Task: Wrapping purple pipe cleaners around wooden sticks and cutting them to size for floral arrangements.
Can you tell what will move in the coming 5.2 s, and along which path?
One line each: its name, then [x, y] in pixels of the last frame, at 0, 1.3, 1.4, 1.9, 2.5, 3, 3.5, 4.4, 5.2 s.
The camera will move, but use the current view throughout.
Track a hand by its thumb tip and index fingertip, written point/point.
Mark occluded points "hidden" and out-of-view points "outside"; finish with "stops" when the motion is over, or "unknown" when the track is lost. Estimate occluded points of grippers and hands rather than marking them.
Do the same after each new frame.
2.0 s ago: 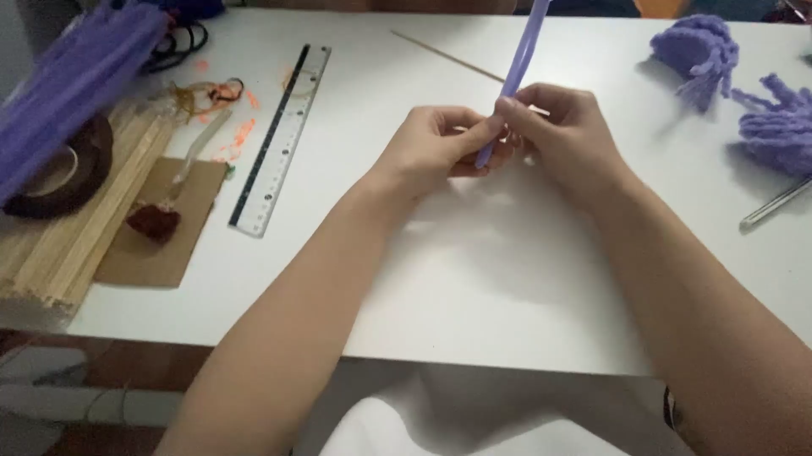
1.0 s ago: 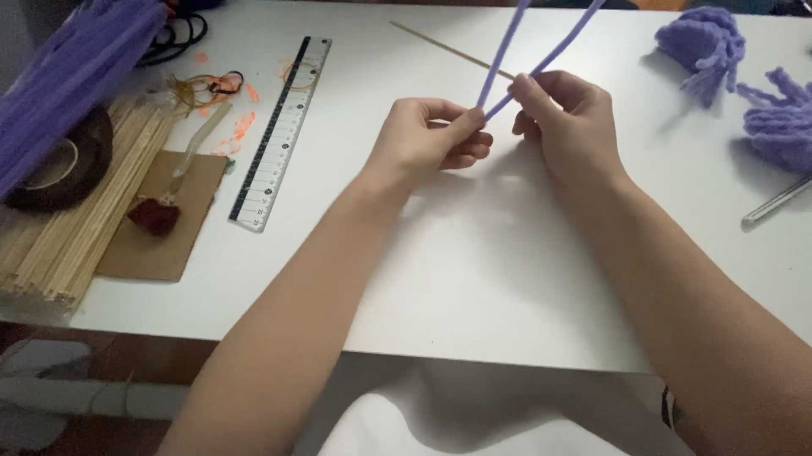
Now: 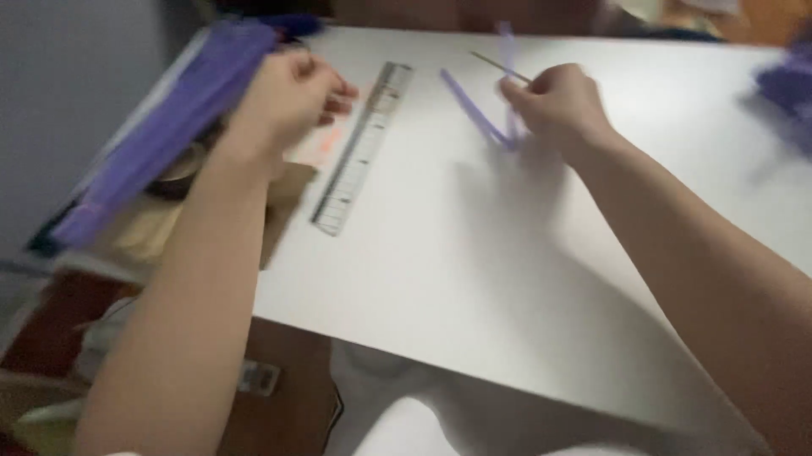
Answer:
purple pipe cleaner: hidden hidden hidden hidden hidden [307, 78] [278, 47] [375, 1] [586, 48]
bundle of purple pipe cleaners: [171, 124] [196, 89] [193, 90] [184, 103] [186, 112] [196, 114] [192, 119] [204, 107] [246, 106]
left hand: [331, 78]/[341, 88] [159, 188]/[141, 179] [145, 181]/[140, 184] [152, 178]/[140, 187] [158, 182]/[137, 182] [153, 183]/[143, 191] [149, 189]/[138, 170] [139, 146]/[77, 113] [508, 119]/[520, 139]
right hand: [506, 82]/[528, 120] [218, 179]/[176, 136] [218, 157]/[175, 141] [206, 139]/[180, 139] [196, 131]/[176, 112] [216, 115]/[205, 118] [192, 119]/[210, 132] [272, 51]/[285, 72] [670, 100]/[709, 63]

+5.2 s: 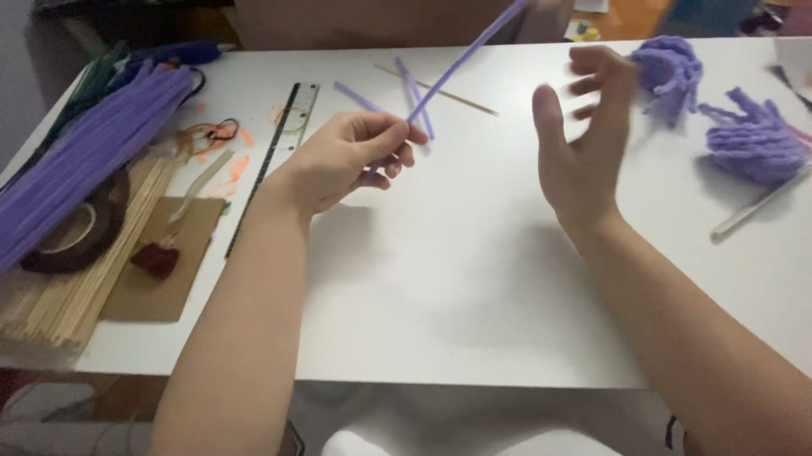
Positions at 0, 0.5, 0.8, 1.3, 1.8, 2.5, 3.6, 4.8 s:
purple pipe cleaner: [467, 54] [591, 112] [584, 118] [530, 119] [460, 220] [466, 200] [463, 204] [460, 206]
left hand: [408, 128]/[424, 145] [435, 155]/[448, 149] [436, 153]/[423, 156] [369, 94]/[390, 90] [399, 104]/[415, 121] [465, 108]/[474, 129] [470, 117]/[476, 127] [473, 120]/[481, 130]
right hand: [546, 98]/[570, 62] [669, 74]/[619, 67] [674, 88]/[642, 76] [630, 88]/[617, 81] [529, 120]/[524, 113] [470, 157]/[474, 107] [478, 148]/[467, 109] [489, 147]/[471, 114]

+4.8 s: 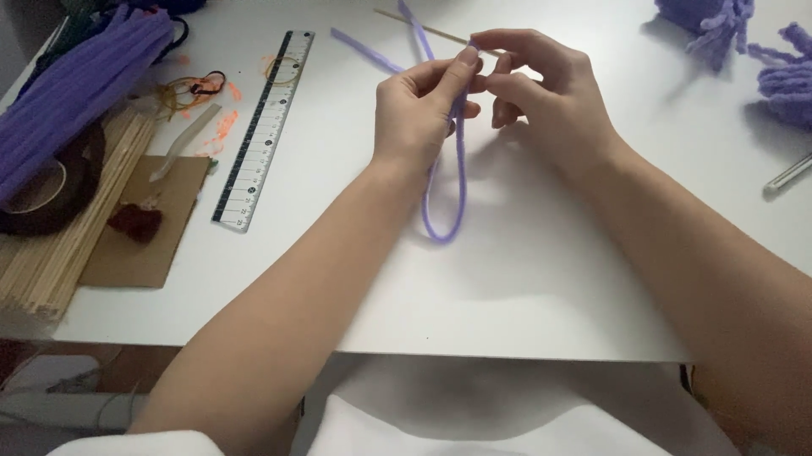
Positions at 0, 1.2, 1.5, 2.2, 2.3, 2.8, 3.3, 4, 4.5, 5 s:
purple pipe cleaner: [461, 157] [460, 157] [460, 158] [488, 165] [476, 156] [463, 145] [467, 129] [476, 127] [474, 117] [473, 117]
left hand: [474, 51]/[483, 68] [479, 59]/[485, 81] [482, 60]/[487, 82] [502, 70]/[513, 101] [492, 52]/[517, 96] [498, 48]/[512, 71] [503, 66]/[507, 81] [508, 96]/[507, 113] [497, 80]/[501, 93] [502, 79]/[495, 88]
right hand: [492, 86]/[471, 47] [510, 92]/[481, 56] [505, 82]/[480, 61] [502, 61]/[498, 80] [506, 52]/[505, 79] [504, 43]/[503, 66] [524, 35]/[521, 52] [534, 42]/[535, 56] [509, 49]/[496, 75] [486, 70]/[487, 83]

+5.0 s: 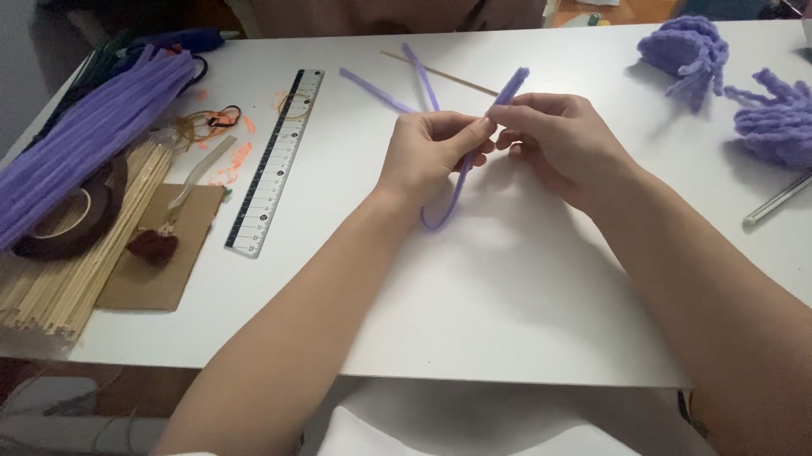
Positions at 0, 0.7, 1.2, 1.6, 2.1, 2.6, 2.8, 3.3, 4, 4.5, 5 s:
purple pipe cleaner: [472, 152] [475, 140] [479, 129] [489, 118] [500, 112] [498, 116] [495, 110] [502, 105] [495, 112] [508, 99] [520, 90]
left hand: [498, 120]/[492, 127] [490, 108]/[502, 129] [489, 114]/[486, 125] [488, 117]/[487, 129] [492, 119]/[490, 133] [486, 125]/[484, 144] [481, 122]/[482, 136] [486, 121]/[485, 137] [481, 113]/[498, 144] [480, 107]/[497, 137] [482, 98]/[495, 153]
right hand: [484, 111]/[485, 122] [491, 104]/[482, 118] [503, 95]/[499, 113] [517, 89]/[514, 102] [530, 82]/[525, 92] [522, 84]/[521, 100] [504, 94]/[510, 110] [490, 112]/[492, 131] [492, 108]/[488, 136] [502, 93]/[496, 110] [518, 87]/[515, 100]

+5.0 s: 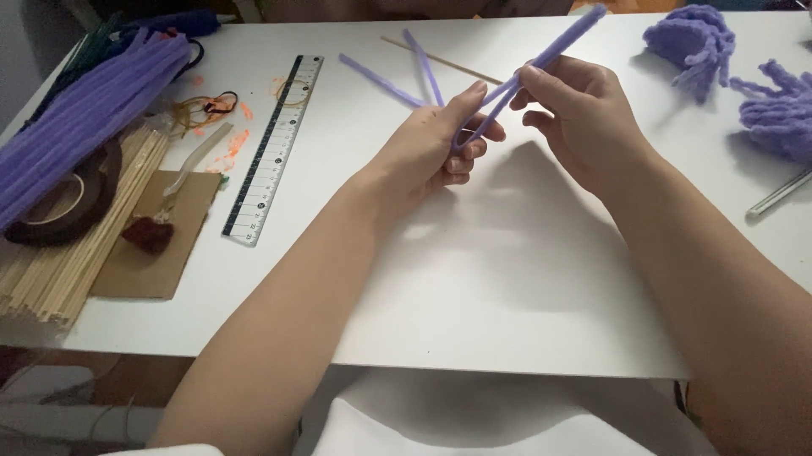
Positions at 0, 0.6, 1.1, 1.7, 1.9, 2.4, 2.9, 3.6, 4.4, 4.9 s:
purple pipe cleaner: [525, 76] [526, 74] [528, 74] [531, 74] [533, 74] [533, 71] [528, 68] [535, 65] [551, 56] [553, 57]
left hand: [486, 83]/[498, 141] [486, 91]/[491, 137] [485, 91]/[489, 138] [495, 97]/[493, 143] [494, 104]/[494, 141] [491, 104]/[490, 140] [490, 103]/[484, 139] [468, 87]/[494, 143] [471, 78]/[473, 131] [472, 79]/[472, 131]
right hand: [523, 73]/[519, 87] [526, 69]/[525, 85] [528, 69]/[527, 83] [531, 68]/[530, 85] [531, 70]/[532, 86] [530, 67]/[528, 86] [496, 96]/[490, 111] [506, 84]/[507, 98] [515, 74]/[515, 92] [515, 72]/[512, 91]

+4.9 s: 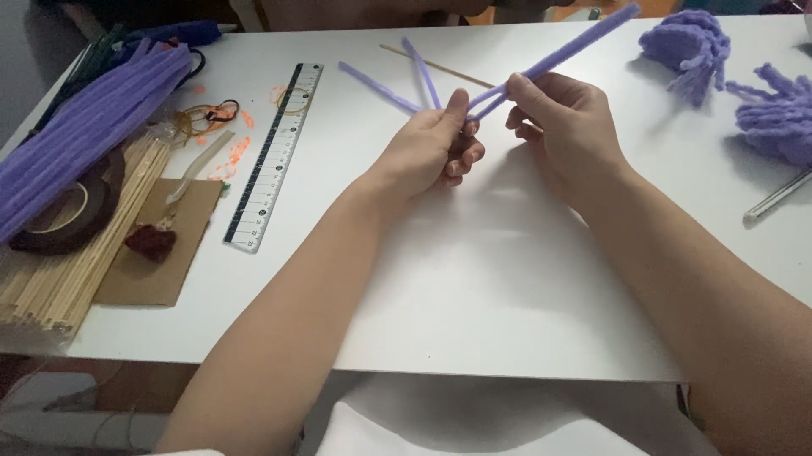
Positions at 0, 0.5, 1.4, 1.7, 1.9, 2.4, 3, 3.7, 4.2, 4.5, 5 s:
purple pipe cleaner: [547, 65] [549, 63] [571, 56] [568, 59] [569, 62] [571, 66] [568, 70] [566, 68] [568, 71] stops
left hand: [467, 87]/[468, 138] [472, 87]/[468, 137] [485, 106]/[461, 114] [492, 125]/[490, 118] [488, 116]/[483, 116] [489, 115]/[486, 126] [490, 117]/[484, 110] [496, 113]/[474, 128] [489, 118]/[483, 119] [502, 124]/[494, 121] [492, 122]/[485, 123]
right hand: [510, 80]/[507, 98] [513, 78]/[510, 98] [533, 67]/[533, 90] [529, 71]/[528, 90] [524, 77]/[527, 98] [528, 79]/[528, 92] [528, 80]/[526, 99] [532, 78]/[530, 95] [533, 80]/[535, 99] [541, 74]/[541, 91] [530, 82]/[529, 94]

